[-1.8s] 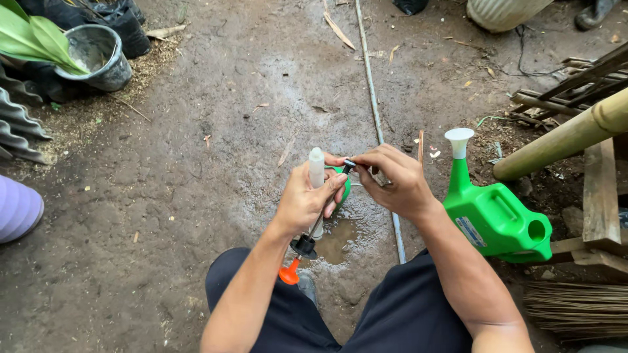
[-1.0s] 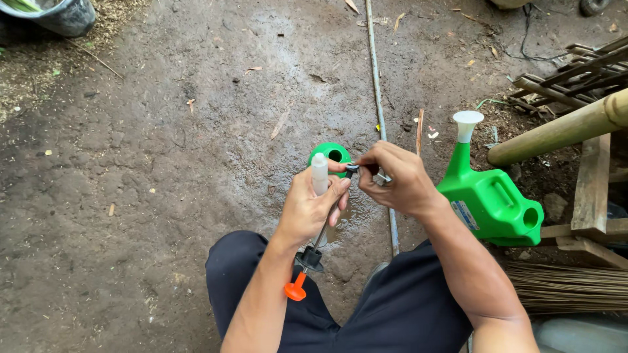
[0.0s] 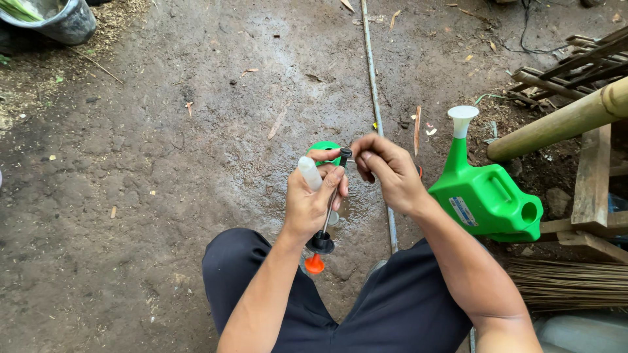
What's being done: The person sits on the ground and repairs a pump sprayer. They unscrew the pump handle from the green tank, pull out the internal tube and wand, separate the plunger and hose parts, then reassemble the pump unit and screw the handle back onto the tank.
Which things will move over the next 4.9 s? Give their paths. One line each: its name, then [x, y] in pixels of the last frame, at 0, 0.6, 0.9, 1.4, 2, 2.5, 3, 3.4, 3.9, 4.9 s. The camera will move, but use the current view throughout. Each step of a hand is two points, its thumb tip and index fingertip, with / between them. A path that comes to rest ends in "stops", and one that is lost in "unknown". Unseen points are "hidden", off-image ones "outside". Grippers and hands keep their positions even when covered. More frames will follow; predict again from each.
metal plunger rod with orange knob: [329, 211] [329, 202] [330, 205] [324, 158] [320, 196] [340, 180] [334, 180] [329, 183] [337, 180] [342, 187]
translucent white pump cylinder: [318, 186] [320, 186] [322, 191] [310, 167] [311, 171] [326, 184] [319, 183] [323, 187] [316, 201] [313, 203]
small white sealing ring: [351, 158] [356, 155] [361, 161] [365, 153] [370, 144] [352, 152] [350, 158] [349, 163] [352, 173] [355, 182]
left hand: [340, 171]/[339, 153] [342, 173]/[345, 157] [347, 179]/[349, 175] [324, 157]/[319, 159] [335, 164]/[333, 158] [350, 178]/[346, 171] [348, 176]/[340, 163] [344, 176]/[343, 154] [346, 183]/[337, 165] [346, 191]/[346, 176]
right hand: [361, 154]/[353, 151] [360, 159]/[358, 155] [363, 159]/[360, 156] [377, 160]/[373, 153] [371, 144]/[363, 133] [357, 153]/[361, 144] [358, 160]/[359, 152] [358, 163]/[358, 157] [362, 169]/[360, 164] [360, 181]/[364, 176]

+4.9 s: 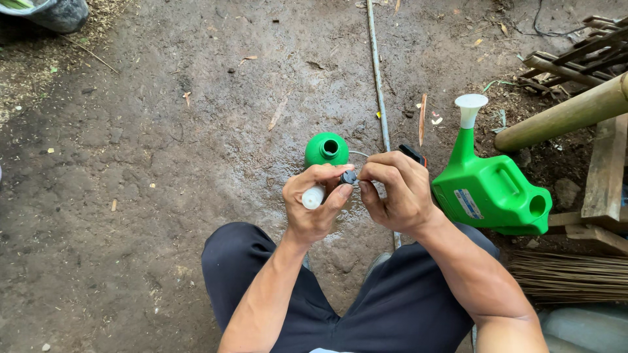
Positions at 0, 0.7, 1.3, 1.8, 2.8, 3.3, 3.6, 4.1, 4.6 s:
metal plunger rod with orange knob: [343, 181] [343, 171] [349, 169] [363, 191] [352, 173] [313, 209] [305, 210] [310, 205] [325, 198]
translucent white pump cylinder: [313, 198] [316, 184] [318, 184] [329, 210] [333, 202] [334, 191] [319, 196] [321, 199] [333, 203]
small white sealing ring: [356, 176] [350, 166] [356, 166] [369, 187] [358, 169] hidden hidden hidden [373, 200]
left hand: [347, 185]/[347, 169] [347, 173]/[346, 170] [346, 173]/[348, 173] [361, 199]/[361, 193] [356, 175]/[354, 171] [351, 183]/[353, 171] [356, 186]/[351, 175] [360, 193]/[353, 182] [371, 213]/[363, 200]
right hand: [362, 175]/[366, 170] [355, 163]/[358, 154] [364, 162]/[364, 154] [372, 179]/[377, 169] [369, 173]/[369, 163] [369, 170]/[361, 158] [366, 174]/[360, 159] [368, 181]/[364, 164] [378, 200]/[375, 192]

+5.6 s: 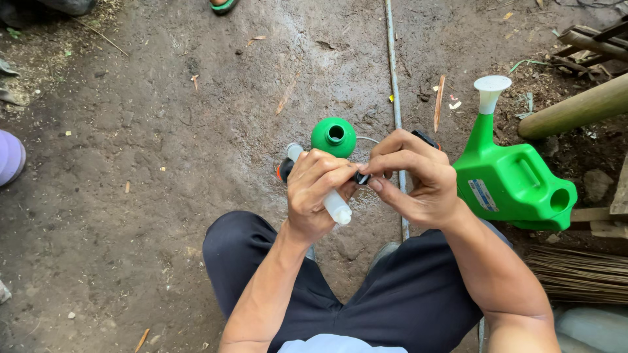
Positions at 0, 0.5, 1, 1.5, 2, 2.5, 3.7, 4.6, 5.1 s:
metal plunger rod with orange knob: [324, 176] [318, 178] [319, 190] [320, 195] [340, 186] [342, 188] [326, 197] [319, 201] [327, 187]
small white sealing ring: [365, 178] [361, 174] [362, 170] [360, 170] [360, 175] hidden [371, 168] [365, 174] [354, 166]
left hand: [361, 181]/[356, 169] [355, 180]/[349, 168] [359, 183]/[352, 171] [355, 183]/[348, 175] [356, 187]/[351, 181] [363, 181]/[354, 177] [362, 191]/[357, 183] [361, 188]/[361, 164] [353, 175]/[348, 160]
right hand: [369, 180]/[371, 165] [362, 178]/[368, 157] [364, 178]/[372, 162] [368, 181]/[365, 164] [369, 187]/[370, 171] [377, 181]/[375, 167] [373, 167]/[377, 162] [371, 172]/[372, 164] [362, 167]/[369, 161]

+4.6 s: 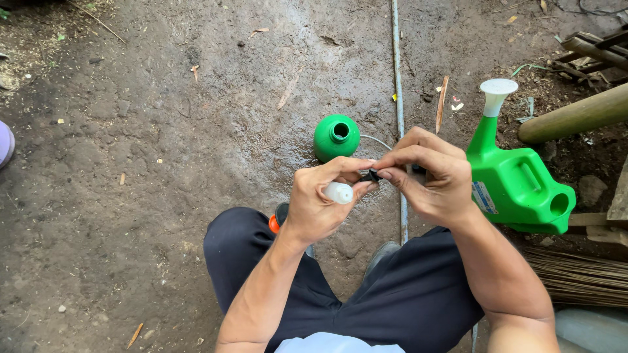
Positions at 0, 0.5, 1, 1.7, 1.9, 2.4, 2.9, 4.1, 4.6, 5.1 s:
metal plunger rod with orange knob: [328, 198] [337, 184] [347, 177] [347, 179] [347, 180] [347, 182] [347, 183] [326, 176] [308, 157] [352, 141]
translucent white pump cylinder: [334, 192] [326, 183] [324, 182] [325, 187] [325, 188] [325, 191] [326, 191] [299, 167] [261, 163] [220, 149]
small white sealing ring: [376, 173] [366, 164] [365, 162] [366, 164] [367, 165] [367, 168] [368, 170] [327, 139] [252, 117] [282, 117]
left hand: [371, 186]/[373, 162] [364, 173]/[359, 157] [361, 173]/[356, 153] [366, 176]/[356, 152] [365, 176]/[356, 153] [366, 180]/[356, 155] [367, 180]/[356, 157] [331, 148]/[319, 132] [271, 129]/[258, 122] [139, 155]/[183, 143]
right hand: [382, 170]/[383, 162] [373, 165]/[382, 159] [371, 163]/[381, 156] [373, 167]/[381, 150] [374, 164]/[381, 150] [376, 163]/[381, 148] [376, 164]/[381, 149] [349, 183]/[345, 151] [341, 197]/[327, 167] [384, 158]/[387, 145]

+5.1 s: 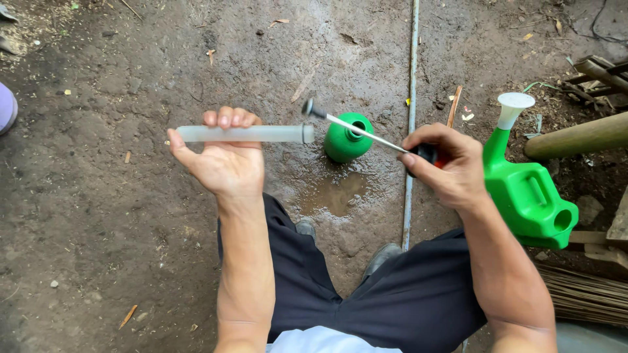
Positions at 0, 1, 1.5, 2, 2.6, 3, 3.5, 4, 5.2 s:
metal plunger rod with orange knob: [375, 138] [478, 167] [446, 160] [484, 108] [405, 139] [380, 134] [362, 107] [342, 120] [366, 118]
translucent white pump cylinder: [243, 133] [343, 166] [328, 175] [387, 168] [320, 145] [305, 141] [336, 160] [338, 165] [357, 172]
black and orange sprayer head with hose: [453, 153] [453, 153] [454, 158] [485, 98] [299, 73] [322, 85] [400, 111] [400, 121] [508, 134]
small white sealing ring: [308, 108] hidden hidden hidden hidden hidden [302, 51] [276, 77] [306, 64]
left hand: [163, 130]/[209, 124] [353, 137]/[345, 152] [347, 155]/[341, 161] [426, 166]/[419, 115] [274, 96]/[308, 89] [296, 113]/[305, 104] [345, 137]/[340, 124] [335, 148]/[329, 140] [391, 183]/[378, 158]
right hand: [406, 159]/[410, 146] [452, 174]/[451, 164] [427, 163]/[439, 181] [449, 133]/[451, 140] [405, 172]/[400, 142] [393, 157]/[390, 134] [380, 168]/[417, 124] [376, 174]/[419, 140] [399, 177]/[423, 136]

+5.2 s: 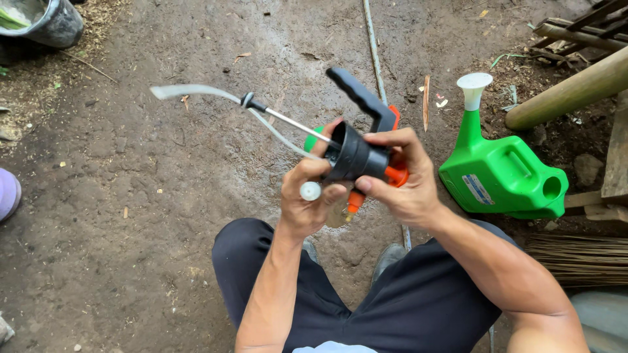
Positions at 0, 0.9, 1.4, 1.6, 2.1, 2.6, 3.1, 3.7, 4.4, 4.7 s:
metal plunger rod with orange knob: [316, 135] [355, 154] [344, 159] [349, 167] [342, 163] [330, 166] [340, 148] [337, 158] stops
translucent white pump cylinder: [311, 190] [212, 177] [182, 142] [204, 152] [207, 151] [186, 150] [178, 128] [177, 125] [169, 121] [170, 118]
black and orange sprayer head with hose: [358, 152] [403, 152] [390, 156] [393, 163] [385, 161] [365, 166] [378, 154] [372, 160] [369, 160] [366, 162]
small white sealing ring: [246, 100] [282, 155] [269, 159] [271, 169] [266, 161] hidden hidden hidden hidden hidden
left hand: [342, 195]/[330, 172] [254, 176]/[242, 165] [94, 128]/[128, 123] [130, 138]/[158, 134] [151, 138]/[178, 134] [170, 138]/[209, 144] [242, 137]/[210, 116] [248, 144]/[216, 117] [237, 137]/[217, 125] [209, 120]/[219, 119]
right hand: [360, 183]/[373, 140] [416, 182]/[421, 141] [403, 188]/[407, 147] [404, 193]/[409, 151] [391, 194]/[394, 154] [370, 199]/[371, 163] [377, 186]/[387, 146] [370, 195]/[377, 157] [369, 197]/[376, 157] [365, 197]/[375, 159]

